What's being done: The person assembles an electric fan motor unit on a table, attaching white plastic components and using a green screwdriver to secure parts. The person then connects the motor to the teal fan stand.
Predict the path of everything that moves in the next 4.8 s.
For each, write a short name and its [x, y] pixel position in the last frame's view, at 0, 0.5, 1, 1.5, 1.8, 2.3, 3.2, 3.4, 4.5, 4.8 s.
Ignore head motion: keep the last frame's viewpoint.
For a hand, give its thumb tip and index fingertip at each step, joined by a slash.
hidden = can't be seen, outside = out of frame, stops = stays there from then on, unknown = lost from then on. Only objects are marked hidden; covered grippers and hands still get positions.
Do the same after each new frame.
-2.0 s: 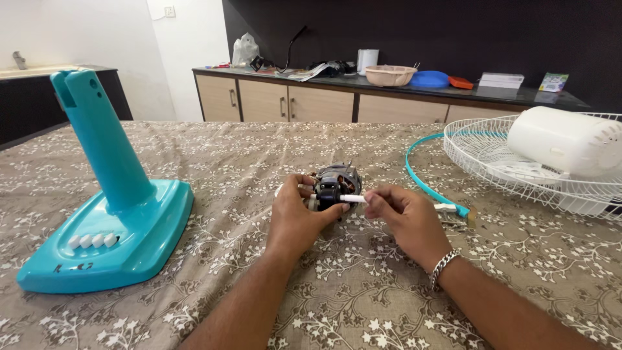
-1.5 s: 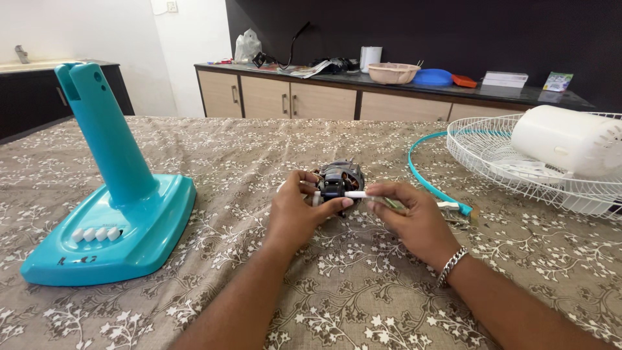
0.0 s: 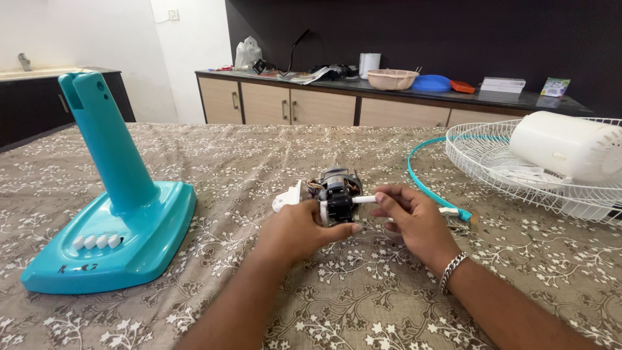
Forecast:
left hand: [358, 233]/[325, 227] [351, 213]/[313, 238] [350, 211]/[316, 240] [350, 211]/[314, 238] [349, 213]/[313, 241] [350, 212]/[312, 240] [350, 213]/[313, 240] [349, 214]/[313, 242] [275, 173]/[280, 193] [298, 197]/[276, 183]
right hand: [382, 199]/[375, 197] [379, 204]/[372, 199] [373, 209]/[369, 201] [375, 206]/[368, 194] [374, 209]/[372, 198] [371, 208]/[362, 197] [373, 209]/[368, 204] [370, 209]/[363, 198] [372, 205]/[374, 201] [385, 200]/[386, 195]

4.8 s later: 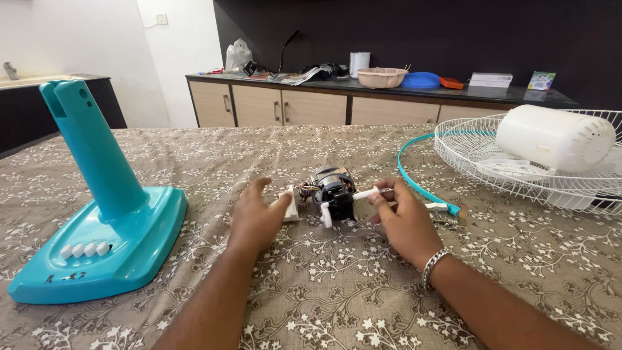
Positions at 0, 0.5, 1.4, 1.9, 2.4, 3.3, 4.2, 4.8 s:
green screwdriver: hidden hidden [397, 209] [411, 192] [401, 194] hidden hidden [401, 215]
left hand: [287, 197]/[265, 184] [299, 199]/[272, 195] [324, 240]/[293, 192] [303, 206]/[278, 181] [319, 229]/[291, 186] [326, 203]/[301, 182] [302, 202]/[294, 202] [272, 171]/[289, 194]
right hand: [374, 198]/[375, 192] [365, 199]/[385, 183] [391, 210]/[399, 213] [404, 192]/[413, 193] [400, 204]/[407, 194] [375, 217]/[382, 210] [374, 208]/[387, 216] [378, 201]/[393, 199]

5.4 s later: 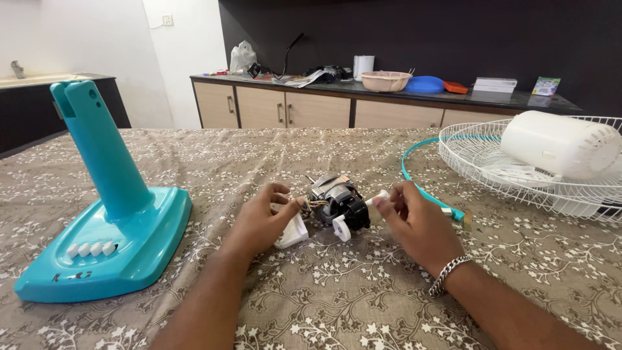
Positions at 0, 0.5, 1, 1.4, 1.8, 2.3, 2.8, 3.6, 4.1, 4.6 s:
left hand: [304, 201]/[287, 192] [312, 248]/[305, 191] [306, 227]/[297, 189] [318, 216]/[297, 186] [331, 221]/[303, 190] [322, 219]/[289, 191] [320, 220]/[279, 191] [313, 229]/[281, 186] [294, 206]/[273, 191] [289, 198]/[281, 206]
right hand: [375, 201]/[392, 206] [374, 205]/[387, 202] [356, 238]/[366, 199] [368, 218]/[381, 201] [374, 214]/[388, 225] [363, 221]/[380, 229] [362, 223]/[378, 234] [362, 223]/[376, 230] [373, 209]/[388, 216] [372, 211]/[386, 229]

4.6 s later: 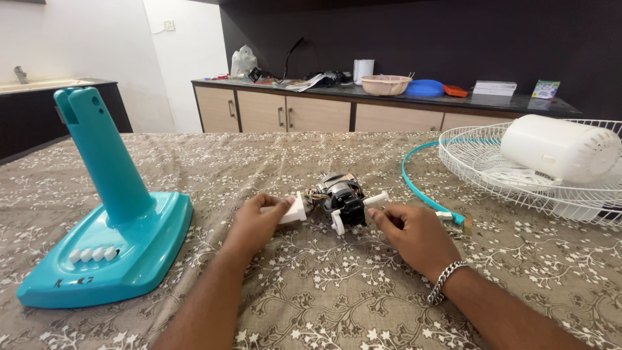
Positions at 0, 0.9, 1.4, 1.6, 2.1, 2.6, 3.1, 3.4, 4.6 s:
fan motor with white plastic fittings: [341, 199] [346, 199] [344, 200] [336, 199] [319, 201] [321, 197] [314, 199] [324, 200] [326, 202]
left hand: [289, 202]/[281, 210] [327, 217]/[296, 185] [318, 221]/[294, 181] [309, 220]/[283, 191] [284, 197]/[260, 186] [330, 227]/[307, 185] [299, 215]/[291, 188] [303, 210]/[301, 200] [277, 206]/[264, 203]
right hand: [372, 215]/[386, 233] [383, 206]/[392, 183] [365, 223]/[388, 202] [411, 205]/[419, 199] [453, 208]/[454, 201] [436, 220]/[437, 214] [451, 205]/[453, 202] [449, 203]/[452, 202] [375, 232]/[385, 222]

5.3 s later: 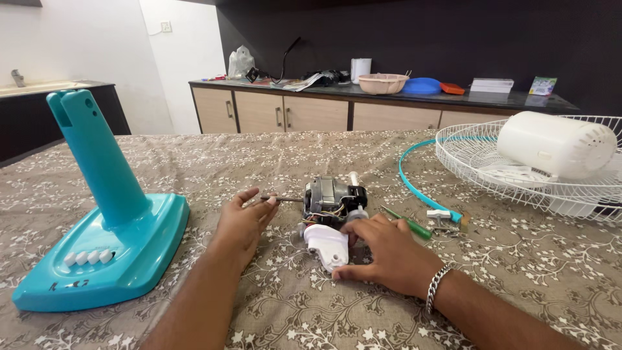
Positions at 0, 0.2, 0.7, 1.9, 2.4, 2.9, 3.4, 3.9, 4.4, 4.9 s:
left hand: [270, 203]/[260, 191] [275, 201]/[251, 194] [311, 240]/[296, 231] [280, 199]/[279, 204] [276, 206]/[271, 203] [330, 236]/[295, 193] [301, 246]/[276, 185] [287, 223]/[265, 190] [272, 204]/[256, 185] [271, 208]/[258, 189]
right hand: [334, 280]/[342, 236] [336, 279]/[340, 237] [351, 240]/[356, 217] [351, 239]/[353, 211] [348, 246]/[342, 219] [391, 209]/[391, 206] [426, 221]/[436, 214] [424, 216]/[432, 216] [421, 211]/[430, 212] [420, 211]/[431, 214]

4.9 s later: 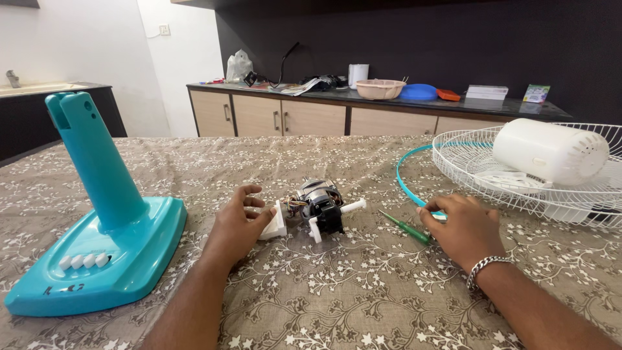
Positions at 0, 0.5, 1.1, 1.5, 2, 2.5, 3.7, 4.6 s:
small amber plastic piece: hidden hidden hidden hidden [463, 228] [461, 225] [466, 203] hidden
left hand: [272, 211]/[259, 192] [292, 223]/[265, 191] [335, 264]/[320, 200] [328, 245]/[312, 195] [333, 249]/[310, 197] [334, 248]/[311, 194] [309, 251]/[287, 191] [301, 237]/[292, 209]
right hand: [420, 215]/[431, 218] [422, 216]/[431, 219] [420, 216]/[431, 219] [433, 211]/[439, 213] [484, 196]/[487, 196] [463, 226]/[462, 221] [465, 207]/[471, 208] [341, 242]/[360, 225]

